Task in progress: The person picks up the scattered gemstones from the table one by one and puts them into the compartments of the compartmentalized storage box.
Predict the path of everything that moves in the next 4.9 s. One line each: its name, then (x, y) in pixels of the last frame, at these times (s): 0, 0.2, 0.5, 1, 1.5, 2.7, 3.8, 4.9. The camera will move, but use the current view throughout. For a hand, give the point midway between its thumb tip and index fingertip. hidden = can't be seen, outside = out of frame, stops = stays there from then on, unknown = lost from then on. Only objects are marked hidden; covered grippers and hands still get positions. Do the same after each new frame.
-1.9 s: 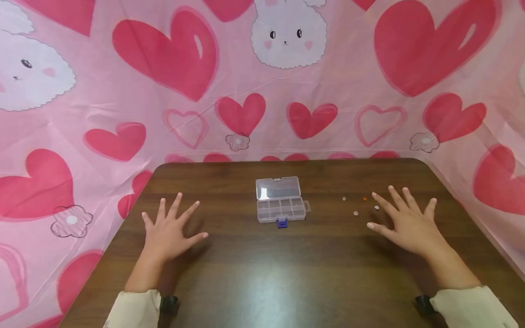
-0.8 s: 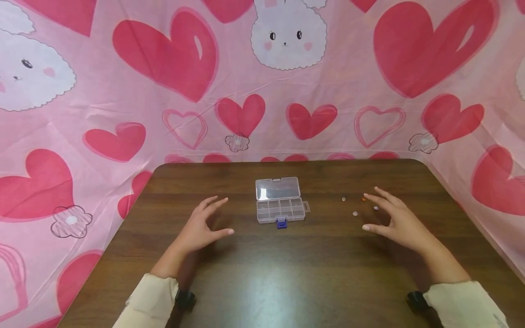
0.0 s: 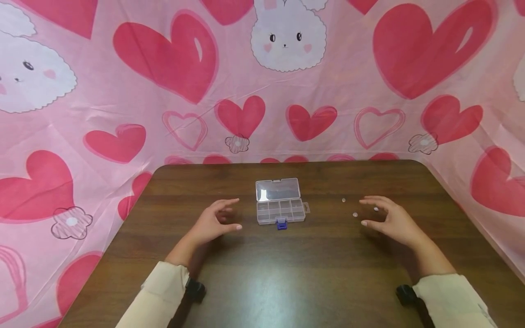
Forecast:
small pale pink gemstone: (355, 215) (355, 215) (355, 215) (355, 215) (355, 215) (354, 215) (339, 209) (322, 203)
left hand: (239, 215) (242, 213) (247, 213) (256, 212) (261, 211) stops
right hand: (363, 215) (361, 214) (361, 212) (359, 214) (359, 216) (354, 218) (342, 209) (323, 205)

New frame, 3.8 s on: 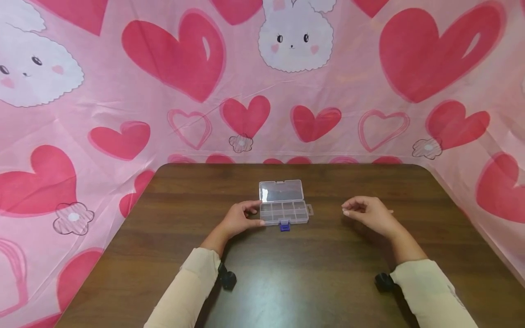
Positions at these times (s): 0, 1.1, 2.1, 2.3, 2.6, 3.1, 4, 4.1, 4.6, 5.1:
small pale pink gemstone: (344, 210) (326, 205) (309, 204) (308, 203) (305, 200) (297, 198) (284, 198) (282, 198) (275, 200) (271, 203)
right hand: (346, 211) (327, 207) (310, 206) (307, 204) (305, 202) (297, 200) (282, 200) (281, 200) (274, 202) (270, 206)

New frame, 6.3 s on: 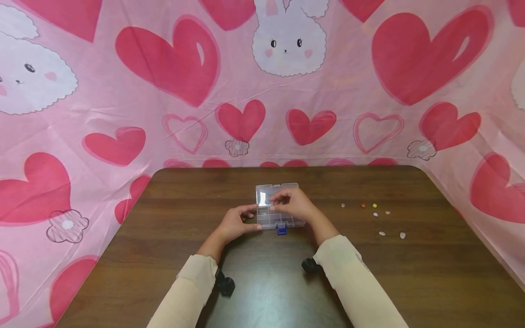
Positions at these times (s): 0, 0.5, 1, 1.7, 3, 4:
right hand: (270, 207) (275, 208) (279, 209) (289, 211) (316, 215) (337, 216)

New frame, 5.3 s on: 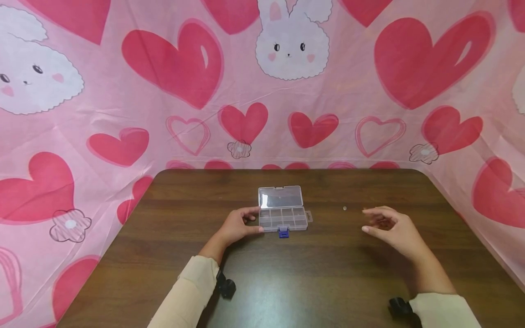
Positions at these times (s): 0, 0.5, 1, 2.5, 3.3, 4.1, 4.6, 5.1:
small white oval gemstone: (384, 238) (384, 238) (384, 238) (384, 238) (383, 235) (371, 225) (363, 224) (357, 223)
right hand: (366, 223) (374, 224) (380, 227) (388, 241) (385, 239) (371, 228) (365, 226) (359, 225)

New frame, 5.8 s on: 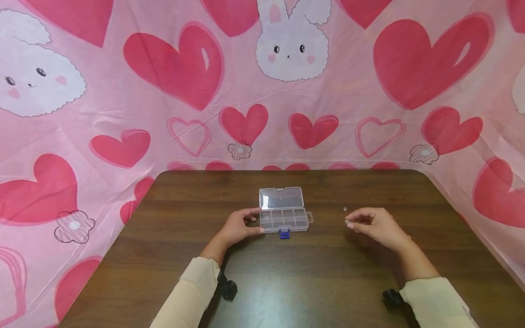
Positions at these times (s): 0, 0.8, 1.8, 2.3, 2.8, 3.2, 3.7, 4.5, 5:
small white oval gemstone: (348, 222) (332, 218) (308, 215) (296, 211) (288, 209) (283, 210) (279, 211) (274, 216) (274, 216)
right hand: (349, 225) (333, 221) (308, 217) (295, 214) (287, 211) (283, 212) (279, 215) (285, 211) (291, 212)

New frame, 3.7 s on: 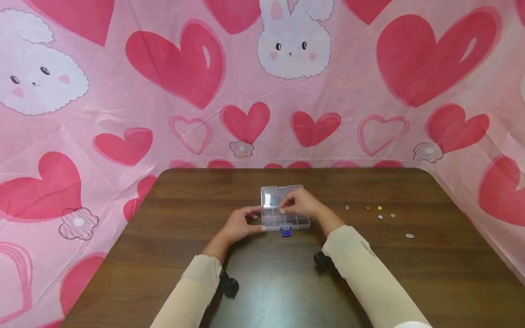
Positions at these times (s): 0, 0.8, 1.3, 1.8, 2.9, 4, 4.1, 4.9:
right hand: (281, 213) (287, 209) (293, 210) (298, 211) (315, 215) (345, 215) (347, 216) (364, 218)

